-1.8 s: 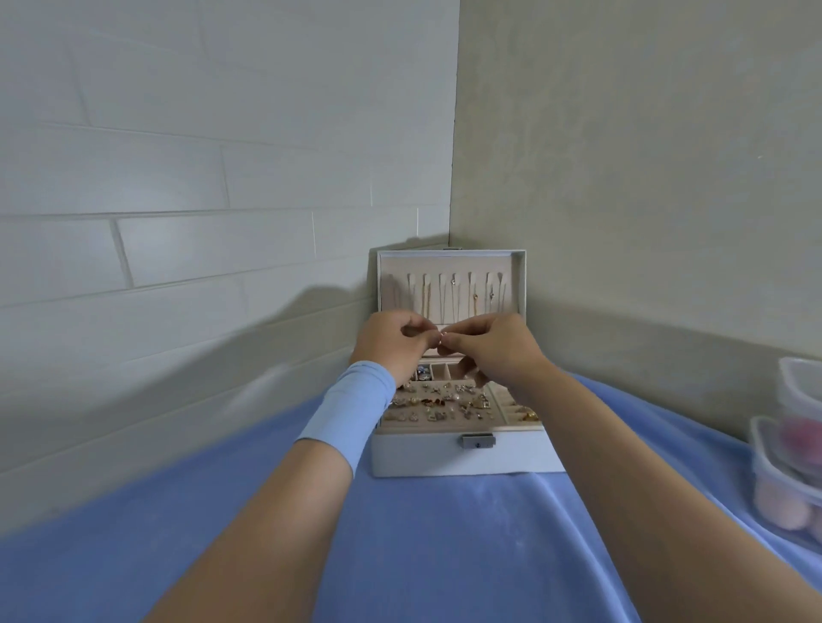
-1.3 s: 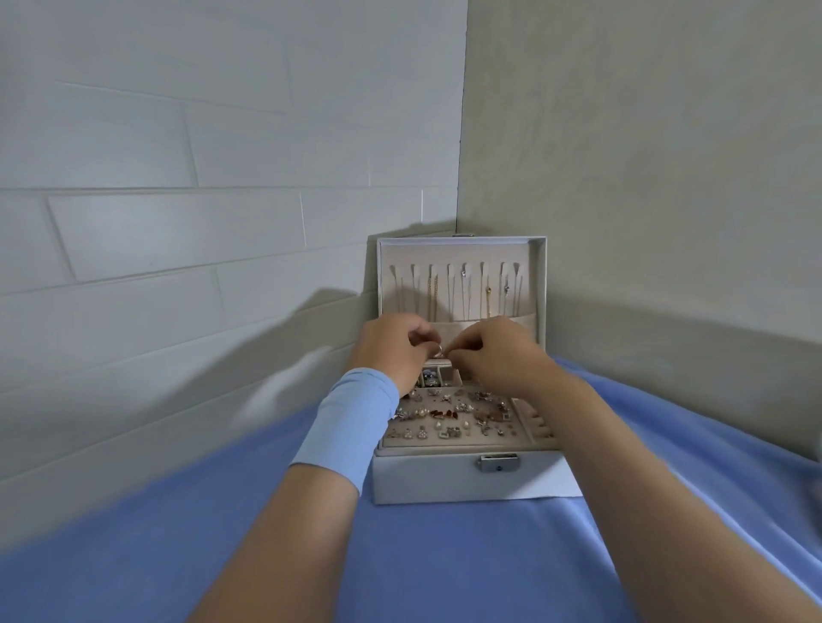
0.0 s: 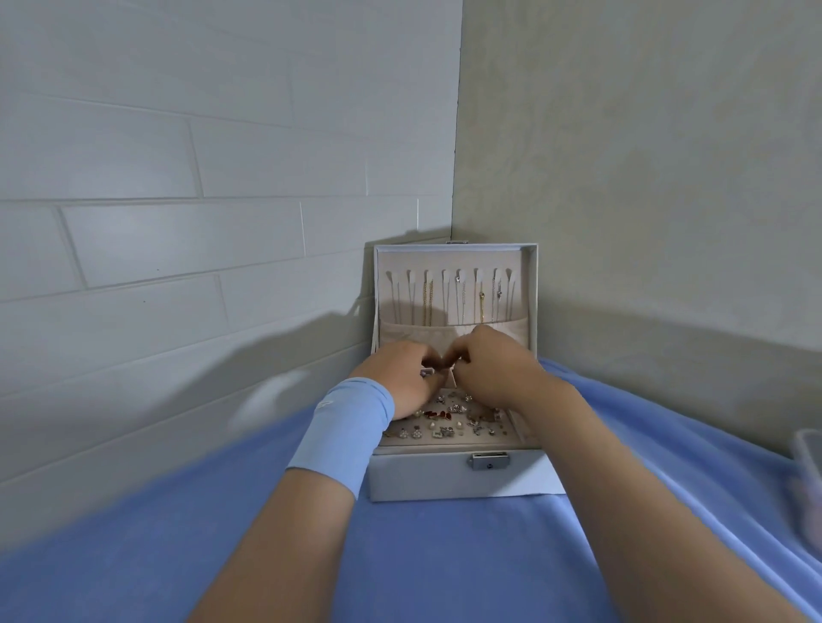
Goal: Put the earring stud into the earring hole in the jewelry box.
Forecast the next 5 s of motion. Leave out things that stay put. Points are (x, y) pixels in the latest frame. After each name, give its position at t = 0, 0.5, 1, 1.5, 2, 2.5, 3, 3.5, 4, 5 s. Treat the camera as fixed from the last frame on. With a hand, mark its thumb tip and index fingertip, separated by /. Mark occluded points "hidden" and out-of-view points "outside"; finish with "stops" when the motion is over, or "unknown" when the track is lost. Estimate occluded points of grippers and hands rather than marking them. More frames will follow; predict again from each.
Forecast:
silver heart earring: hidden outside outside outside outside (461, 559) (458, 354) (455, 355) (460, 377) hidden
thin silver dangling earring: hidden hidden hidden outside outside (404, 574) (431, 351) (435, 347) (462, 332) (460, 369)
left hand: (445, 369)/(447, 362) (445, 464)/(423, 476) outside outside (396, 602)/(414, 604) (404, 526)/(422, 525) (432, 342)/(438, 334) (438, 330)/(445, 328) (458, 331)/(462, 327) (453, 365)/(465, 364)
right hand: (463, 363)/(440, 367) (469, 470)/(461, 501) outside outside outside (471, 553)/(446, 555) (465, 353)/(460, 349) (466, 350)/(450, 352) (461, 348)/(451, 342) (471, 369)/(450, 373)

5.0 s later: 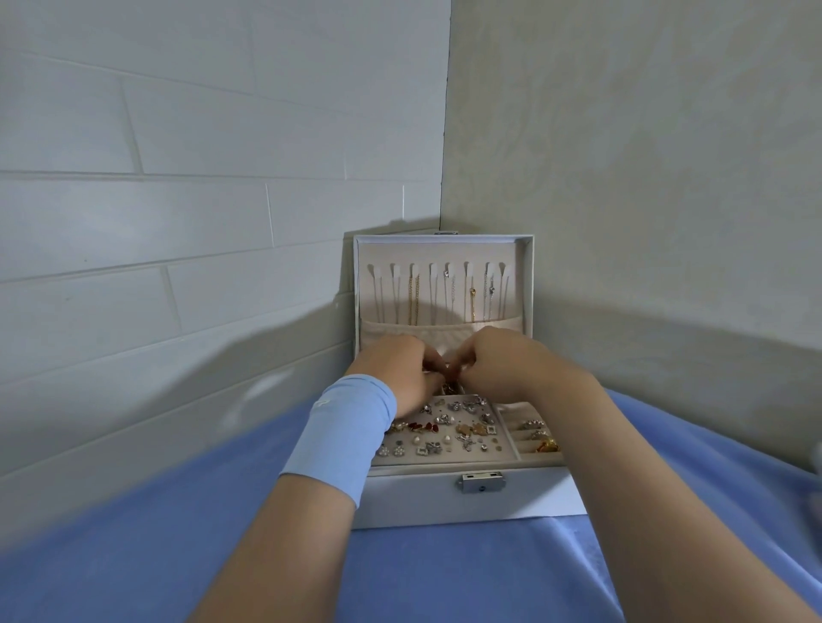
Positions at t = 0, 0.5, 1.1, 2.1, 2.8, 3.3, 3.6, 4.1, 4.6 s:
bunch of small silver earrings: outside outside outside hidden outside outside outside (407, 602) hidden
left hand: (441, 369)/(454, 368) (463, 460)/(451, 459) outside outside (432, 601)/(448, 602) (444, 605)/(431, 583) outside/(418, 620) (401, 571)/(411, 567) (401, 471)/(416, 480)
right hand: (460, 373)/(437, 378) (470, 464)/(470, 489) outside outside (486, 610)/(474, 612) outside outside outside outside

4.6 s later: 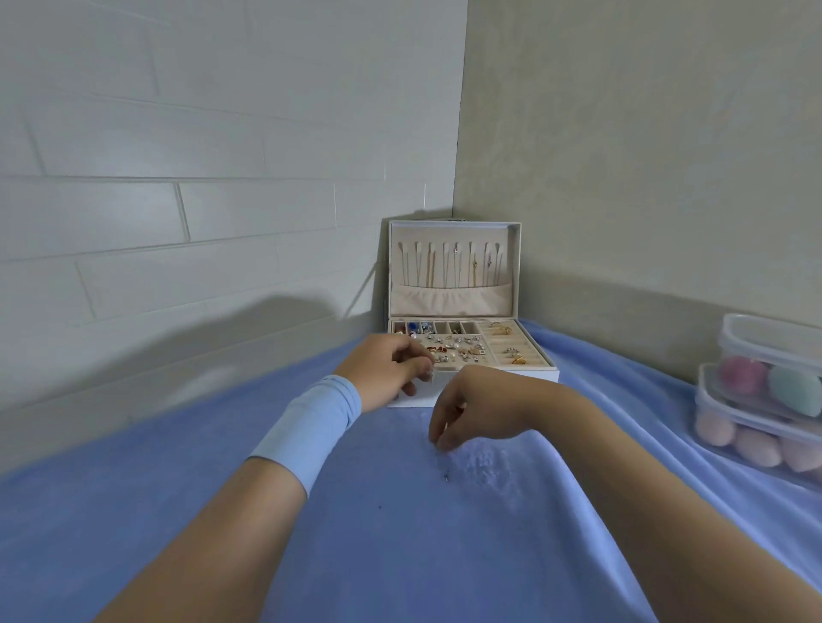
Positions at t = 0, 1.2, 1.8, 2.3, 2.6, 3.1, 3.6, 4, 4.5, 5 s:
bunch of small silver earrings: hidden (449, 298) (448, 323) (437, 326) (438, 315) (445, 285) (454, 299) (455, 300) (465, 303) (465, 314)
left hand: (424, 358)/(432, 365) (447, 286)/(451, 288) (450, 315)/(447, 315) (441, 317)/(445, 318) (442, 305)/(448, 305) (441, 272)/(448, 272) (452, 290)/(453, 286) (449, 288)/(456, 291) (462, 298)/(461, 296) (466, 310)/(470, 314)
right hand: (435, 445)/(429, 441) (453, 287)/(457, 305) (446, 311)/(458, 322) (459, 318)/(455, 324) (466, 309)/(452, 320) (460, 309)/(459, 310) (469, 294)/(455, 290) (458, 289)/(464, 294) (468, 301)/(463, 292) (470, 323)/(464, 321)

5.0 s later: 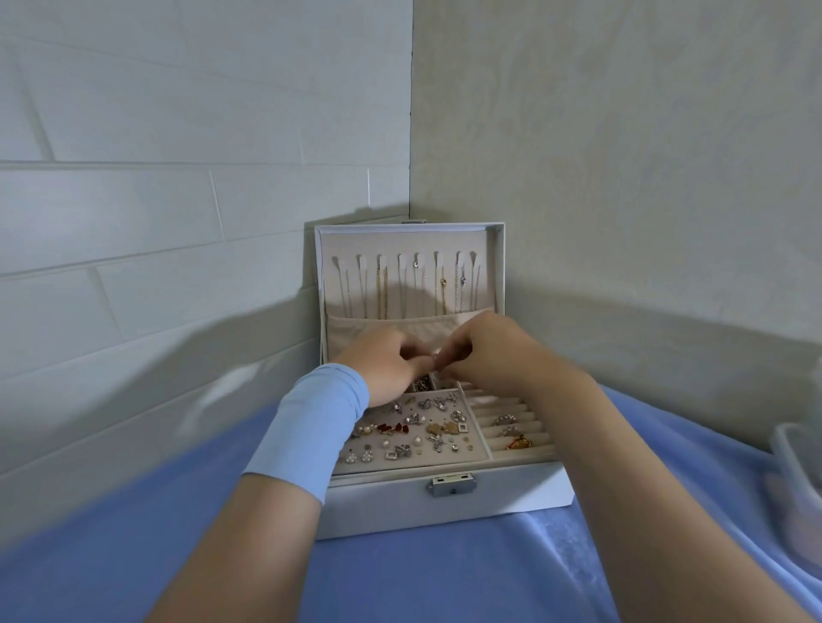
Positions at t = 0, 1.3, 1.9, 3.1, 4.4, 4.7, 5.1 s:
left hand: (434, 357)/(441, 359) outside (401, 447)/(412, 447) (419, 410)/(420, 400) (400, 358)/(408, 354) (356, 287)/(323, 252) (359, 256)/(300, 211)
right hand: (441, 372)/(432, 371) outside (407, 424)/(414, 432) (452, 392)/(456, 400) (451, 360)/(456, 375) (476, 299)/(491, 261) (487, 266)/(531, 206)

